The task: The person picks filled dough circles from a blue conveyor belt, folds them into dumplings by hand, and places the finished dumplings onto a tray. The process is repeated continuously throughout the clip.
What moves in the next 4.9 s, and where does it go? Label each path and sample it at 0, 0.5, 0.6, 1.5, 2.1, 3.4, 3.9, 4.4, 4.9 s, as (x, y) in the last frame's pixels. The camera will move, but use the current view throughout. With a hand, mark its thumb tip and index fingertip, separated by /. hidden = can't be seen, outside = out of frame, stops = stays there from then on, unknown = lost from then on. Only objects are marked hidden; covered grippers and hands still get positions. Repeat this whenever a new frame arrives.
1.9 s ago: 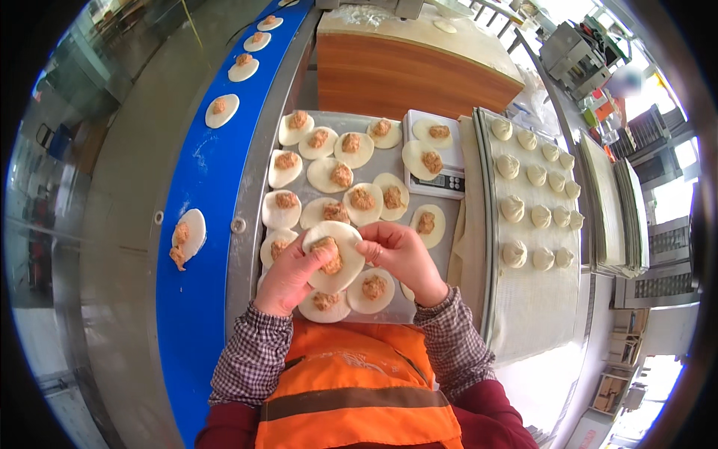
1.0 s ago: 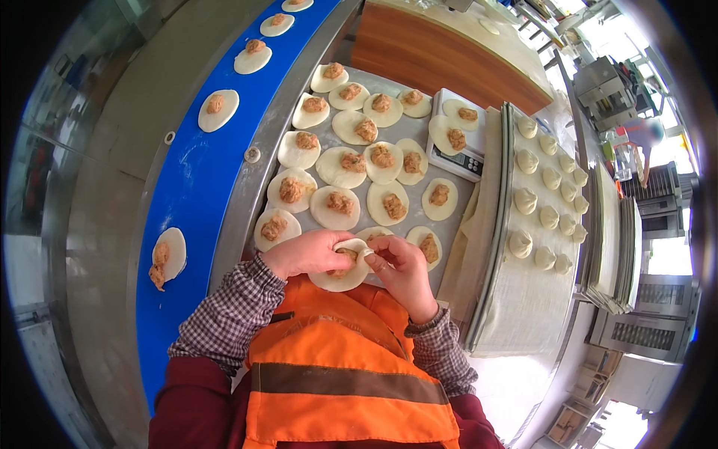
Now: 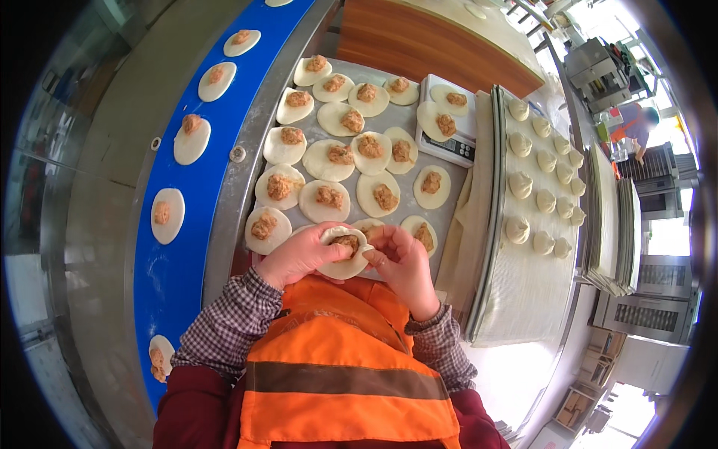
filled dough circle folded into a dumpling: (342, 251) (348, 254) (347, 249) (339, 259) (340, 252) (337, 255) (341, 263) (345, 267) (343, 274)
left hand: (350, 248)/(356, 232) (352, 258)/(361, 234) (349, 257)/(357, 235) (342, 264)/(352, 247) (344, 252)/(354, 243) (341, 221)/(352, 247) (352, 238)/(361, 255) (370, 276)/(373, 260) (358, 246)/(363, 256)
right hand: (365, 254)/(369, 243) (369, 256)/(370, 246) (369, 256)/(371, 247) (358, 264)/(365, 252) (362, 258)/(368, 247) (356, 268)/(365, 251) (361, 278)/(369, 265) (368, 284)/(373, 270) (364, 288)/(372, 280)

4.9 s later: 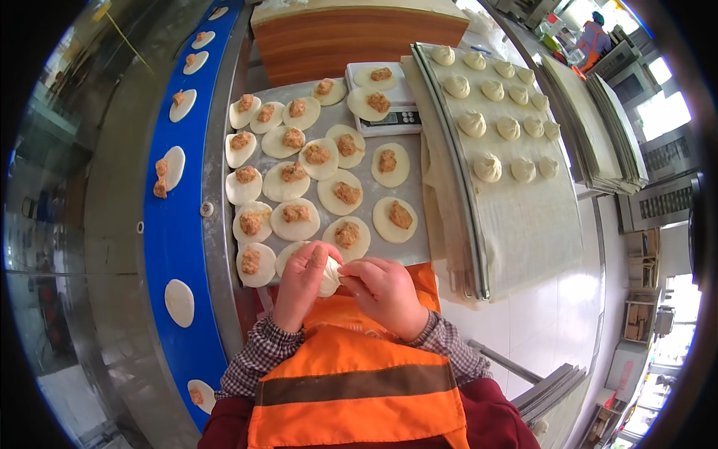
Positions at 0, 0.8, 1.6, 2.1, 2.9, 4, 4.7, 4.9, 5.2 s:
filled dough circle folded into a dumpling: (328, 277) (389, 273) (561, 175) (565, 164) stops
dough circle with meat filling: (195, 63) (195, 63) (195, 63) (195, 63) (144, 283) (278, 282) (383, 261) (362, 203) (330, 125)
dough circle with meat filling: (203, 39) (203, 39) (203, 39) (203, 39) (151, 225) (412, 191) stops
left hand: (320, 247)/(336, 254) (396, 231)/(412, 256) (365, 226)/(385, 241) (147, 199)/(153, 201) (187, 304)/(176, 283) (264, 276)/(274, 261) (381, 264)/(380, 246) (361, 203)/(364, 193) (329, 119)/(327, 112)
right hand: (345, 283)/(348, 273) (406, 290)/(415, 272) (556, 172)/(563, 162) (560, 128)/(560, 114) (182, 225)/(165, 215) (416, 189)/(434, 174) (393, 261)/(393, 247) (380, 205)/(380, 185) (336, 135)/(338, 126)

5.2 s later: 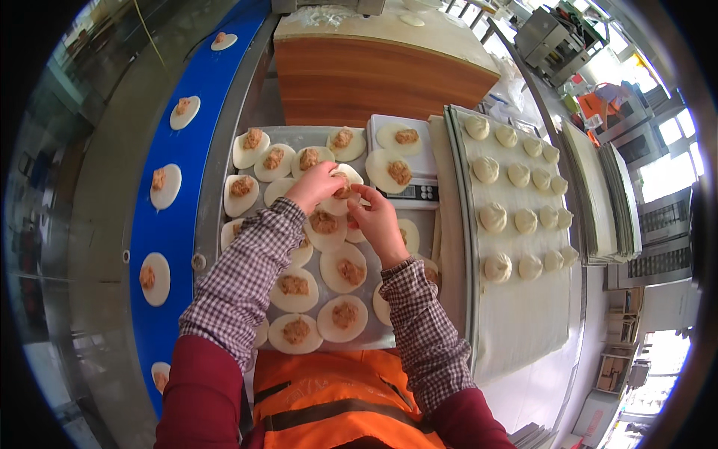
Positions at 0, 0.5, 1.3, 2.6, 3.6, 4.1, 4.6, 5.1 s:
dough circle with meat filling: (185, 112) (185, 112) (149, 221) (297, 133) stops
filled dough circle folded into a dumpling: (223, 42) (223, 42) (223, 42) (223, 42) (151, 342) (279, 342) (321, 345) (325, 349)
left hand: (343, 179)/(340, 167) (226, 143)/(224, 132) (164, 227)/(152, 219) (134, 178)/(135, 177) (168, 315)/(158, 304) (270, 340)/(268, 306) (324, 344)/(327, 321) (333, 346)/(340, 329)
right hand: (347, 202)/(351, 189) (369, 228)/(366, 213) (293, 165)/(289, 157) (311, 124)/(307, 115) (260, 300)/(253, 288) (302, 335)/(300, 326) (345, 335)/(347, 325) (344, 340)/(346, 333)

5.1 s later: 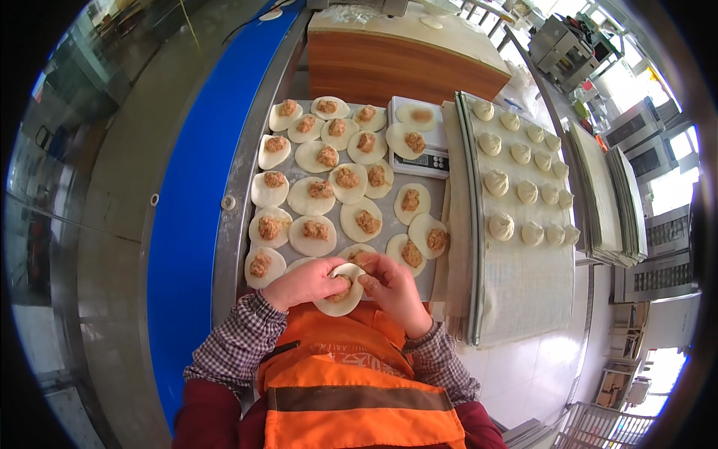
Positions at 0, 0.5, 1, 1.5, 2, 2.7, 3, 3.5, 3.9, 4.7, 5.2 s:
filled dough circle folded into a dumpling: (340, 290) (343, 284) (350, 286) (350, 288) (355, 292) (353, 291) (360, 290) (345, 290) (342, 293) (339, 298) (337, 301)
left hand: (348, 284)/(355, 273) (351, 278)/(358, 266) (357, 287)/(362, 270) (352, 294)/(360, 274) (355, 292)/(360, 280) (355, 288)/(362, 281) (357, 272)/(371, 272) (344, 261)/(354, 285) (343, 268)/(355, 283) (341, 286)/(354, 284) (331, 275)/(349, 284)
right hand: (359, 278)/(361, 272) (367, 280)/(369, 271) (366, 281)/(369, 272) (368, 286)/(372, 278) (368, 290)/(371, 284) (368, 292)/(372, 286) (370, 294)/(375, 289) (360, 294)/(364, 282) (358, 298)/(361, 287) (356, 306)/(358, 297) (352, 313)/(359, 298)

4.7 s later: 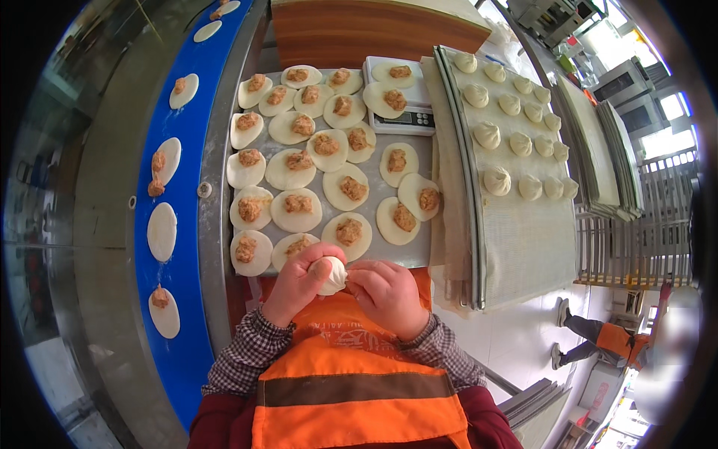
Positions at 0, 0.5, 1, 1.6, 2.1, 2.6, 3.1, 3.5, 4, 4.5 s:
filled dough circle folded into a dumpling: (329, 275) (328, 279) (341, 286) (457, 266) (503, 241) stops
filled dough circle folded into a dumpling: (227, 8) (227, 8) (227, 8) (227, 8) (227, 8) (227, 8) (137, 190) (123, 241) (245, 267) (316, 271)
left hand: (329, 262)/(344, 258) (317, 251)/(339, 258) (329, 238)/(356, 266) (448, 223)/(467, 222) (238, 257)/(258, 256) (172, 178)/(162, 180) (165, 205)/(152, 204) (171, 241)/(164, 243) (244, 262)/(258, 242) (322, 265)/(326, 245)
right hand: (349, 281)/(350, 272) (346, 289)/(351, 273) (353, 297)/(354, 285) (440, 288)/(467, 246) (498, 247)/(516, 220) (500, 251)/(507, 235) (469, 237)/(469, 224) (447, 241)/(446, 229) (343, 253)/(341, 237) (337, 260)/(341, 251)

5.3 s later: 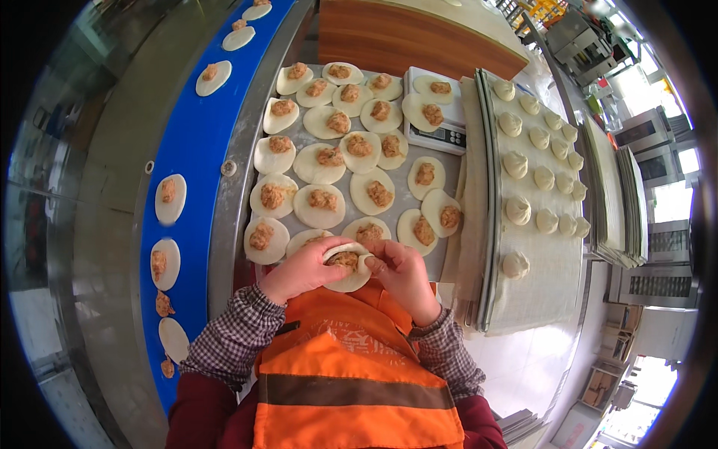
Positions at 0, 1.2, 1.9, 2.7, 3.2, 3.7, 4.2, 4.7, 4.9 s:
filled dough circle folded into a dumpling: (347, 267) (343, 259) (345, 265) (343, 268) (354, 257) (368, 269) (375, 272) (372, 275) (369, 278)
left hand: (352, 272)/(356, 245) (350, 260)/(357, 251) (349, 264)/(358, 250) (345, 267)/(356, 257) (330, 233)/(348, 240) (332, 233)/(349, 257) (346, 258)/(356, 254) (348, 255)/(353, 260) (351, 250)/(356, 260)
right hand: (364, 263)/(368, 253) (360, 266)/(366, 254) (359, 270)/(363, 262) (358, 274)/(362, 261) (359, 270)/(364, 263) (357, 278)/(362, 262) (360, 280)/(363, 268) (361, 284)/(363, 273) (360, 287)/(362, 275)

